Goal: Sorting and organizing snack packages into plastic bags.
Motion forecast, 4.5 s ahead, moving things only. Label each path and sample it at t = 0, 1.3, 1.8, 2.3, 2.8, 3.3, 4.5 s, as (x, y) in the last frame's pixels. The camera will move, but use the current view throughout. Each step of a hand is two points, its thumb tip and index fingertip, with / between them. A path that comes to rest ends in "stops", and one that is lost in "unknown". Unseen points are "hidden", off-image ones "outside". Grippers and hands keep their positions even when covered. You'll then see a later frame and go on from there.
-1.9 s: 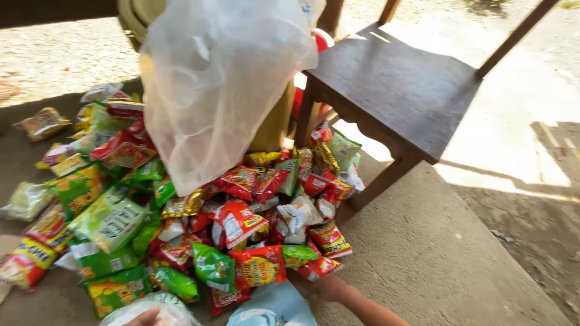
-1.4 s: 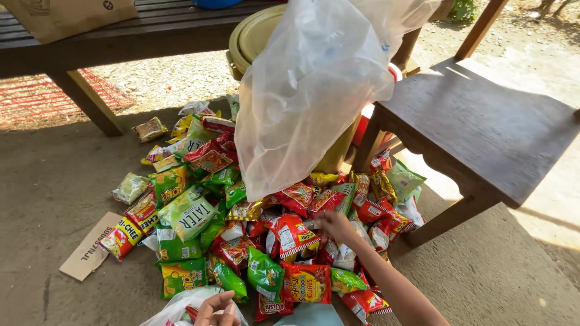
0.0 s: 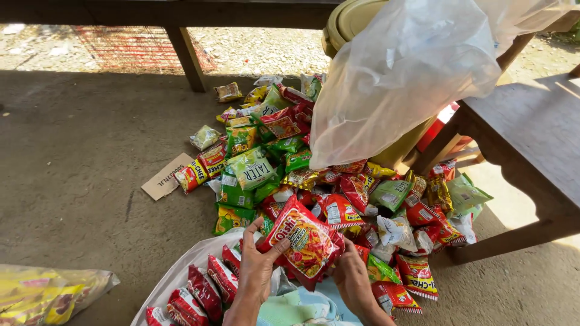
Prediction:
red Oishi prawn crackers packet: (303, 241) (297, 251) (304, 247) (311, 247) (309, 251) (305, 254) (306, 231)
left hand: (287, 241)/(263, 219) (267, 228)/(272, 230) (301, 258)/(297, 239) (292, 244)/(285, 224) (293, 241)/(286, 224) (274, 229)/(272, 233) (278, 252)/(268, 230)
right hand: (347, 251)/(335, 234) (329, 241)/(325, 243) (334, 245)/(329, 235) (323, 265)/(326, 258) (347, 240)/(343, 230) (344, 238)/(336, 234) (317, 256)/(354, 213)

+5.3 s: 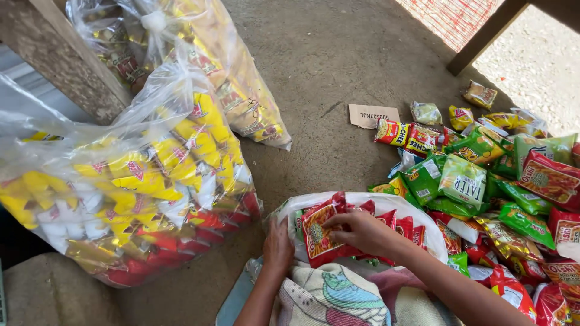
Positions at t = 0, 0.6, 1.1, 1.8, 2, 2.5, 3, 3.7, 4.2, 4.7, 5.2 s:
red Oishi prawn crackers packet: (324, 231) (304, 220) (303, 220) (309, 227) (309, 227) hidden hidden hidden hidden hidden hidden
red Oishi prawn crackers packet: (569, 313) (569, 313) (569, 313) (569, 313) (569, 313) (569, 313) (569, 313) (545, 313) (515, 316) (476, 302) (519, 321)
open white plastic bag of snack packets: (358, 231) (356, 224) (355, 229) (353, 230) (349, 218) stops
left hand: (285, 234)/(286, 216) (289, 240)/(288, 210) (286, 243)/(290, 211) (291, 245)/(286, 216) (284, 244)/(275, 213) (470, 324)/(475, 271) (456, 300)/(456, 280) (496, 299)/(484, 264) (491, 306)/(486, 272) (435, 247)/(432, 238) outside/(488, 291)
right hand: (331, 235)/(324, 225) (300, 225)/(296, 211) (300, 243)/(299, 210) (314, 218)/(305, 207) (365, 199)/(361, 187) (462, 305)/(459, 298) outside outside outside outside outside

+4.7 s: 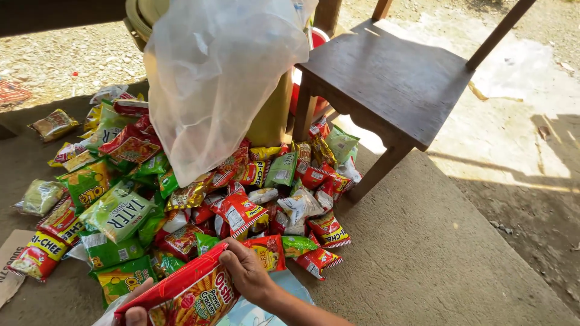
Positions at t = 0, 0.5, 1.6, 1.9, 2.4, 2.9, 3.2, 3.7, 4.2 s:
red Oishi prawn crackers packet: (186, 294) (186, 290) (111, 296) (114, 297) (121, 292) (132, 289) (150, 288) (167, 292) (163, 318)
orange Spicy Seafood Curls packet: (266, 254) (266, 254) (255, 260) (254, 259) (269, 209) (265, 213) (261, 228) stops
left hand: (138, 304)/(143, 284) (202, 312)/(177, 282) (113, 316)/(93, 306) (117, 315)/(98, 306) (128, 310)/(105, 296) (139, 305)/(112, 293) (157, 303)/(134, 287) (166, 308)/(143, 293) (101, 323)/(116, 313)
right hand: (220, 255)/(216, 260) (234, 243)/(228, 255) (258, 250)/(259, 230) (261, 257)/(260, 236) (285, 217)/(282, 209) (286, 222)/(290, 210) (249, 257)/(243, 250) (197, 263)/(192, 259) (201, 267)/(199, 279)

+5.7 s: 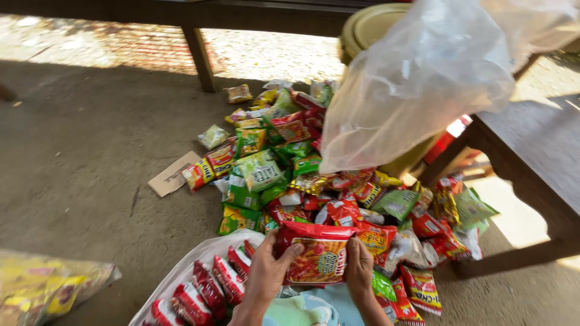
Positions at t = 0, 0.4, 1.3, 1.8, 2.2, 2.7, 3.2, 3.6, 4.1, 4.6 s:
red Oishi prawn crackers packet: (315, 254) (327, 255) (272, 268) (152, 313) outside outside outside outside outside outside
open white plastic bag of snack packets: (204, 283) (204, 283) (204, 283) (204, 283) (225, 282) (219, 282) (217, 279) (216, 285) (224, 277) (221, 284)
left hand: (301, 246)/(292, 232) (291, 237)/(296, 235) (209, 254)/(221, 248) outside outside outside outside outside outside outside
right hand: (354, 241)/(342, 240) (367, 239)/(363, 236) (314, 295)/(318, 239) (181, 322)/(154, 304) outside outside outside outside outside outside

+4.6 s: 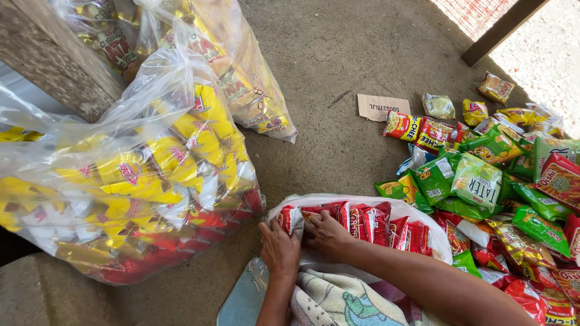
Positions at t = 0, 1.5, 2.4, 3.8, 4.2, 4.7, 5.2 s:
open white plastic bag of snack packets: (361, 230) (367, 226) (353, 231) (360, 237) (375, 236) stops
left hand: (295, 233)/(276, 222) (309, 247)/(311, 216) (298, 231)/(276, 214) (304, 239)/(292, 213) (335, 232)/(330, 209) (318, 242)/(327, 201) (342, 257)/(329, 209)
right hand: (319, 250)/(317, 242) (313, 242)/(297, 229) (321, 248)/(305, 245) (387, 214)/(368, 200) (377, 249)/(373, 224) (356, 268)/(345, 236) (374, 255)/(369, 229)

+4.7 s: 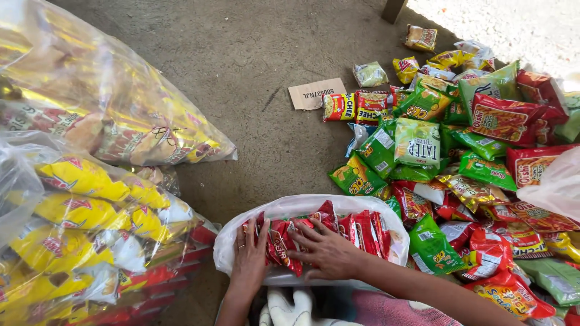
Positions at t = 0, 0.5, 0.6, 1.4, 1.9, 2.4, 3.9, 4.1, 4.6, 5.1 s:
open white plastic bag of snack packets: (313, 240) (312, 243) (312, 242) (304, 244) (307, 245) (303, 245) (317, 242) (319, 242) (317, 243) (329, 240)
left hand: (271, 261)/(265, 218) (291, 272)/(266, 228) (282, 270)/(265, 229) (327, 267)/(312, 220) (309, 261)/(306, 216) (342, 275)/(340, 225) (237, 267)/(232, 260) (240, 274)/(228, 264) (221, 245)/(215, 235) (266, 231)/(239, 195)
right hand: (304, 282)/(286, 252) (315, 264)/(300, 241) (302, 278)/(280, 254) (344, 239)/(340, 222) (330, 278)/(323, 242) (386, 238)/(401, 214) (267, 281)/(248, 266) (270, 280)/(251, 266) (260, 275)/(252, 266) (262, 272)/(258, 266)

